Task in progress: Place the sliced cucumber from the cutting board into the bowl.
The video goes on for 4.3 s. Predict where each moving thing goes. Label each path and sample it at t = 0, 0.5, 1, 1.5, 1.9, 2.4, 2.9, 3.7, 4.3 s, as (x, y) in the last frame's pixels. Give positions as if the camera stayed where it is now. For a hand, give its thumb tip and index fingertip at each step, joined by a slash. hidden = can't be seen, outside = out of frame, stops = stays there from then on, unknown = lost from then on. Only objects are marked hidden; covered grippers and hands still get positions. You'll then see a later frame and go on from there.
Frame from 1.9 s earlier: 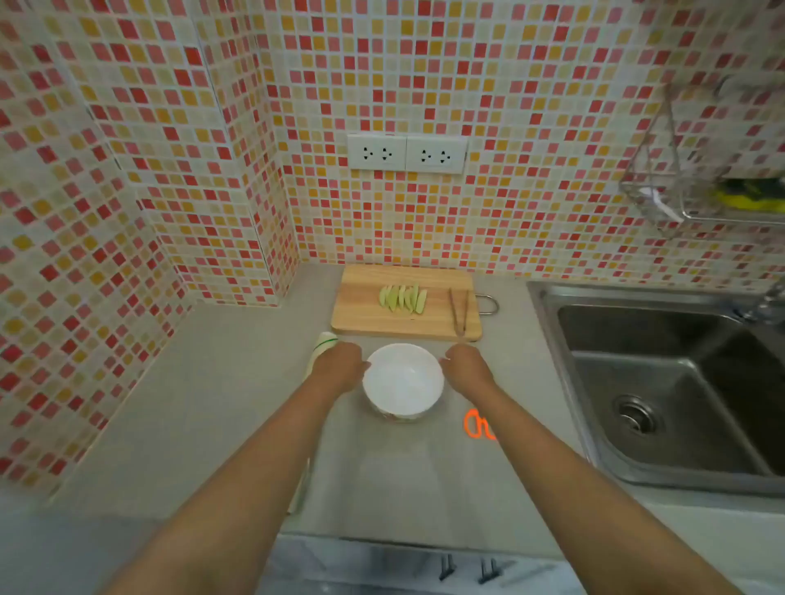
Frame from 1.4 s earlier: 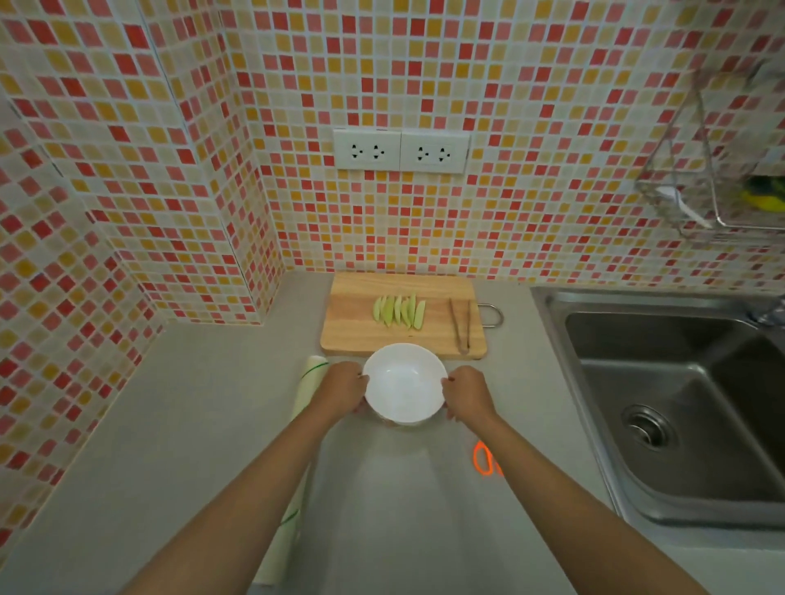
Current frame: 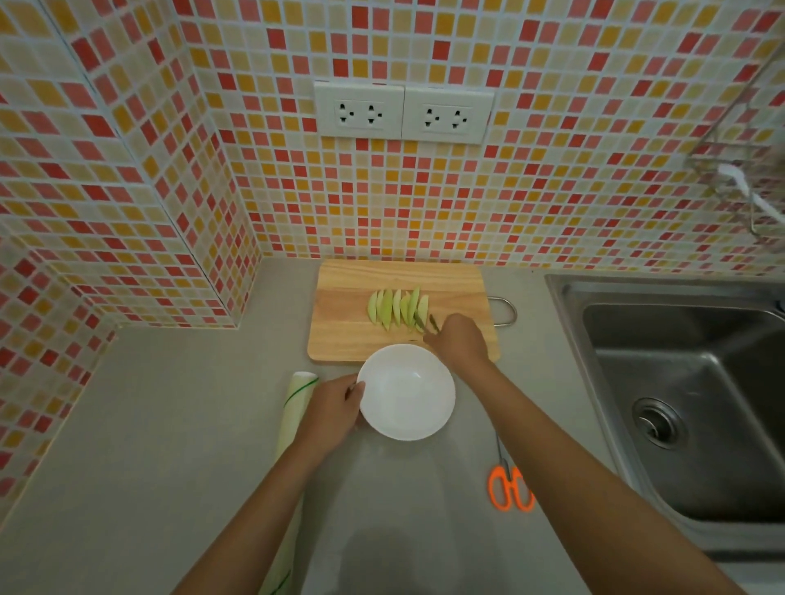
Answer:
metal tongs: (430, 328) (433, 338) (428, 341) (419, 319) (424, 323) (426, 384) (412, 316) (416, 331) (420, 372)
cucumber slice: (422, 309) (422, 314) (414, 406) stops
cucumber slice: (413, 305) (413, 305) (413, 305) (413, 303) (418, 308) (428, 385) (425, 396) stops
cucumber slice: (405, 308) (405, 308) (405, 308) (405, 308) (405, 308) (405, 308) (406, 307) (412, 388) (412, 388)
cucumber slice: (396, 305) (396, 305) (396, 305) (396, 305) (396, 305) (396, 305) (396, 305) (396, 305) (423, 374)
right hand: (430, 334)/(441, 345) (437, 354)/(458, 368) (428, 354)/(448, 372) (424, 333)/(421, 333) (429, 337)/(440, 345) (430, 401)/(446, 416) (418, 328)/(421, 336) (415, 343)/(430, 355) (430, 392)/(445, 409)

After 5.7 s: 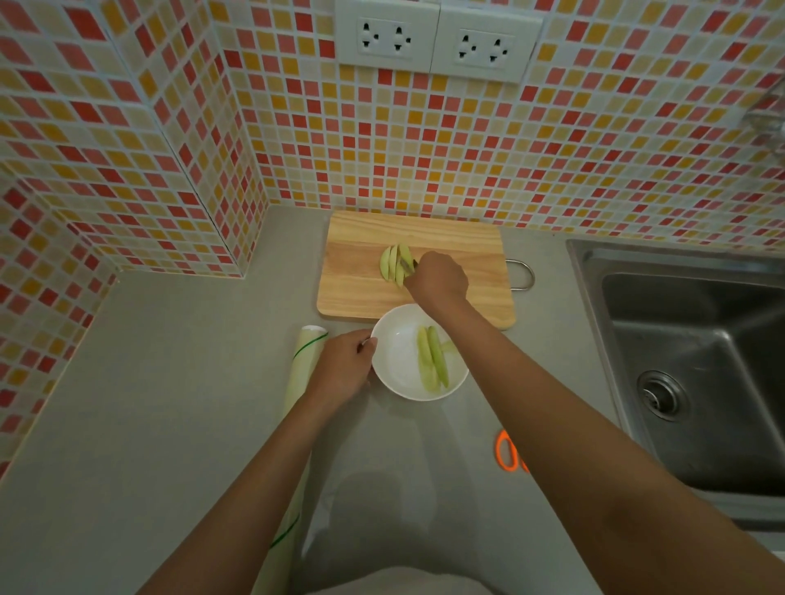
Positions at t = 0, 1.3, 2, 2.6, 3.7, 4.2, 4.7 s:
metal tongs: (411, 267) (436, 345) (459, 351) (461, 349) (430, 297) (446, 322) (393, 267)
cucumber slice: (405, 261) (423, 322) (423, 355) stops
cucumber slice: (392, 261) (392, 261) (392, 261) (392, 261) (419, 284) (436, 354) hidden
right hand: (419, 277)/(420, 286) (446, 364)/(464, 380) (471, 371)/(469, 377) (480, 373)/(472, 369) (442, 317)/(457, 331) (447, 334)/(466, 347) (402, 281)/(402, 291)

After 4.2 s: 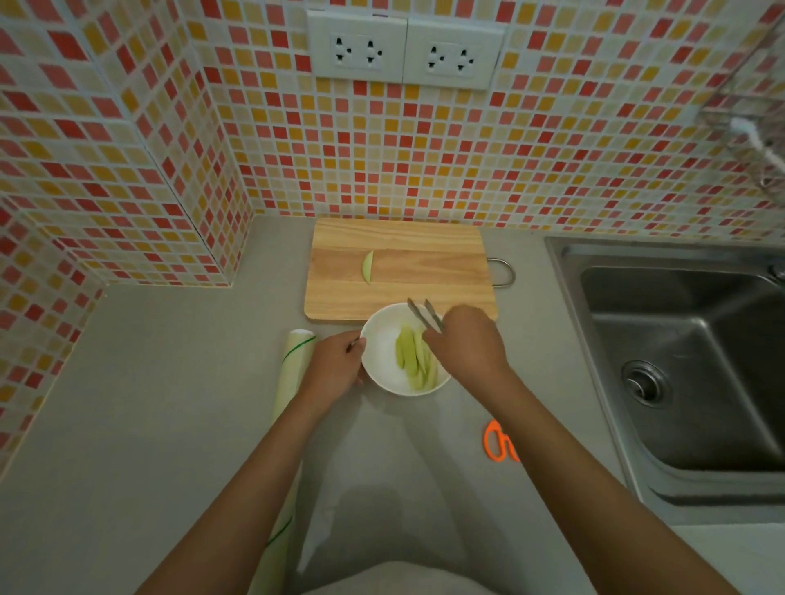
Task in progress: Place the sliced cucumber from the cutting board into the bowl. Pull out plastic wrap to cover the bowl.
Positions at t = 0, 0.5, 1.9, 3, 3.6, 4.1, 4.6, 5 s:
white bowl: (407, 350) (404, 352) (409, 350) (411, 370) (412, 416) stops
metal tongs: (428, 318) (377, 269) (451, 260) (459, 280) stops
cucumber slice: (367, 266) (373, 262) (390, 371) stops
left hand: (358, 338)/(373, 346) (357, 336)/(369, 353) (356, 340)/(371, 353) (358, 358)/(372, 368) (354, 405)/(368, 421) (356, 404)/(365, 417) (304, 399)/(266, 392) (299, 399)/(280, 409)
right hand: (430, 329)/(449, 341) (386, 282)/(386, 291) (446, 272)/(461, 277) (462, 366)/(461, 392) (465, 409)/(469, 437) (462, 410)/(468, 440) (471, 400)/(460, 408) (472, 389)/(465, 390)

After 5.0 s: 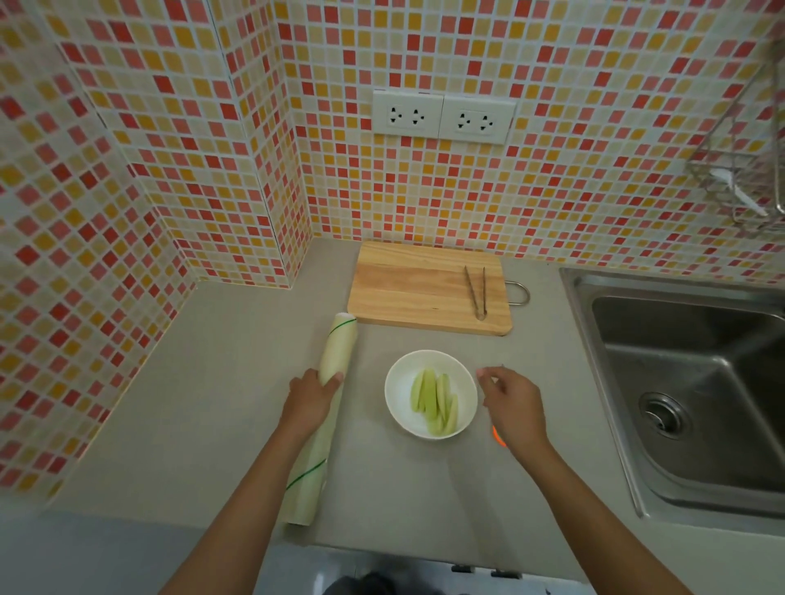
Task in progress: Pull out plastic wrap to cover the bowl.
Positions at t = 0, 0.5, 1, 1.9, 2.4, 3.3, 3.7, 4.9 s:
roll of plastic wrap: (323, 415) (381, 401) (385, 402) (402, 363) (401, 343) (400, 338) (403, 335) (392, 316)
left hand: (339, 371)/(322, 382) (394, 346)/(387, 360) (396, 345)/(393, 362) (399, 302)/(411, 333) (397, 285)/(403, 315) (396, 280)/(399, 312) (404, 277)/(400, 308) (388, 261)/(385, 289)
right hand: (481, 370)/(476, 373) (409, 295)/(416, 310) (437, 308)/(439, 313) (443, 306)/(436, 334) (424, 333)/(419, 359) (436, 332)/(437, 338) (435, 335)/(433, 340) (419, 364)/(428, 388)

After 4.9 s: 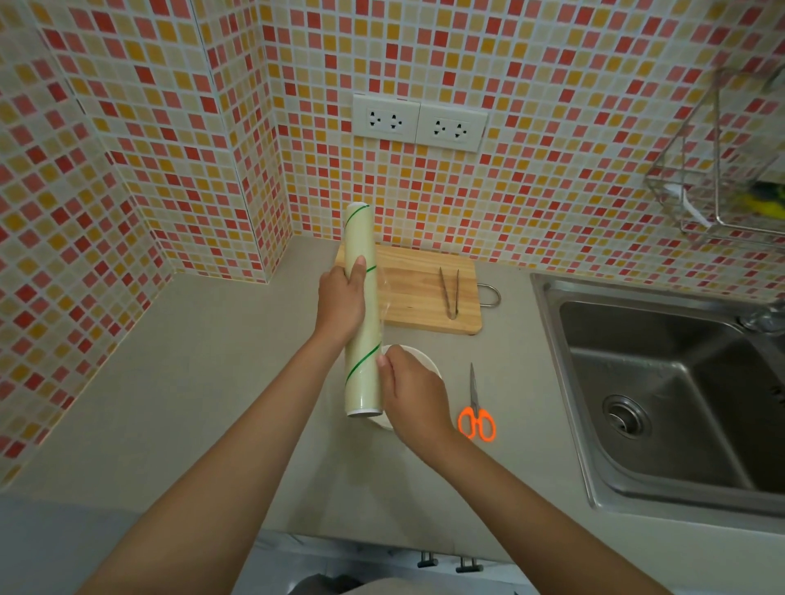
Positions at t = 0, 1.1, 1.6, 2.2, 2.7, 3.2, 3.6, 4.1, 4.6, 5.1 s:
roll of plastic wrap: (362, 309) (361, 318) (379, 334) (376, 349) (366, 350) (366, 358) (354, 359) (342, 372) (337, 383) (335, 387)
left hand: (358, 255)/(356, 283) (354, 263)/(355, 296) (382, 280)/(383, 315) (396, 304)/(392, 322) (366, 312)/(377, 324) (373, 325)/(374, 331) (373, 329)/(370, 332) (361, 334)/(356, 341) (353, 351)/(346, 340) (351, 355)/(344, 344)
right hand: (383, 353)/(391, 376) (406, 352)/(403, 367) (411, 318)/(403, 334) (419, 313)/(403, 330) (445, 312)/(432, 330) (455, 312)/(445, 329) (471, 322)/(460, 340) (477, 338)/(466, 351) (476, 351)/(468, 367) (469, 358)/(466, 372)

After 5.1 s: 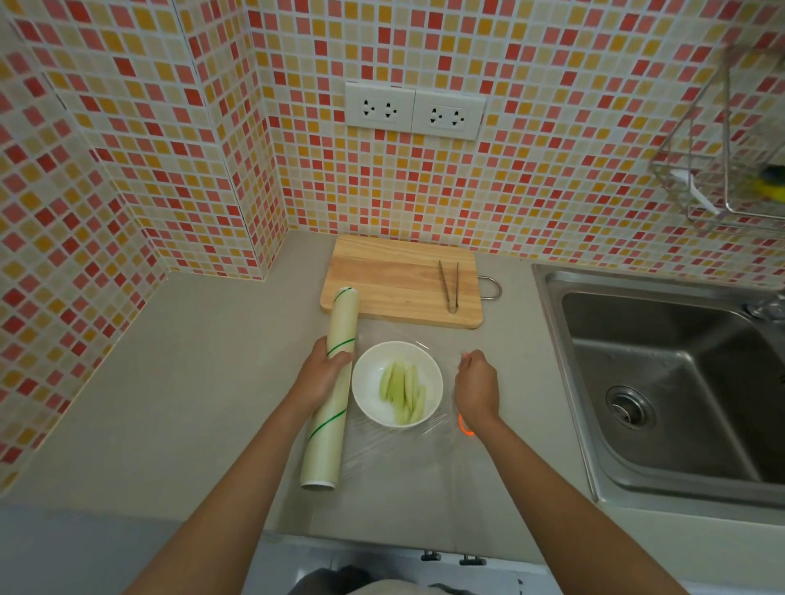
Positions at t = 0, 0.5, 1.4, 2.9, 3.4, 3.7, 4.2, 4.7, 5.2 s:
roll of plastic wrap: (334, 385) (328, 383) (334, 393) (329, 391) (325, 391) (320, 388) (314, 383) stops
left hand: (349, 353)/(341, 342) (344, 349)/(337, 340) (353, 359)/(342, 344) (333, 354)/(337, 342) (328, 354)/(329, 343) (325, 351)/(328, 343) (316, 346)/(328, 345) (320, 345)/(332, 344) (317, 342)/(324, 338)
right hand: (469, 354)/(466, 368) (465, 350)/(460, 367) (451, 363)/(454, 375) (431, 354)/(426, 344) (430, 359)/(412, 353) (432, 358)/(413, 353) (430, 359)/(425, 349) (462, 373)/(470, 379) (478, 417)/(484, 421)

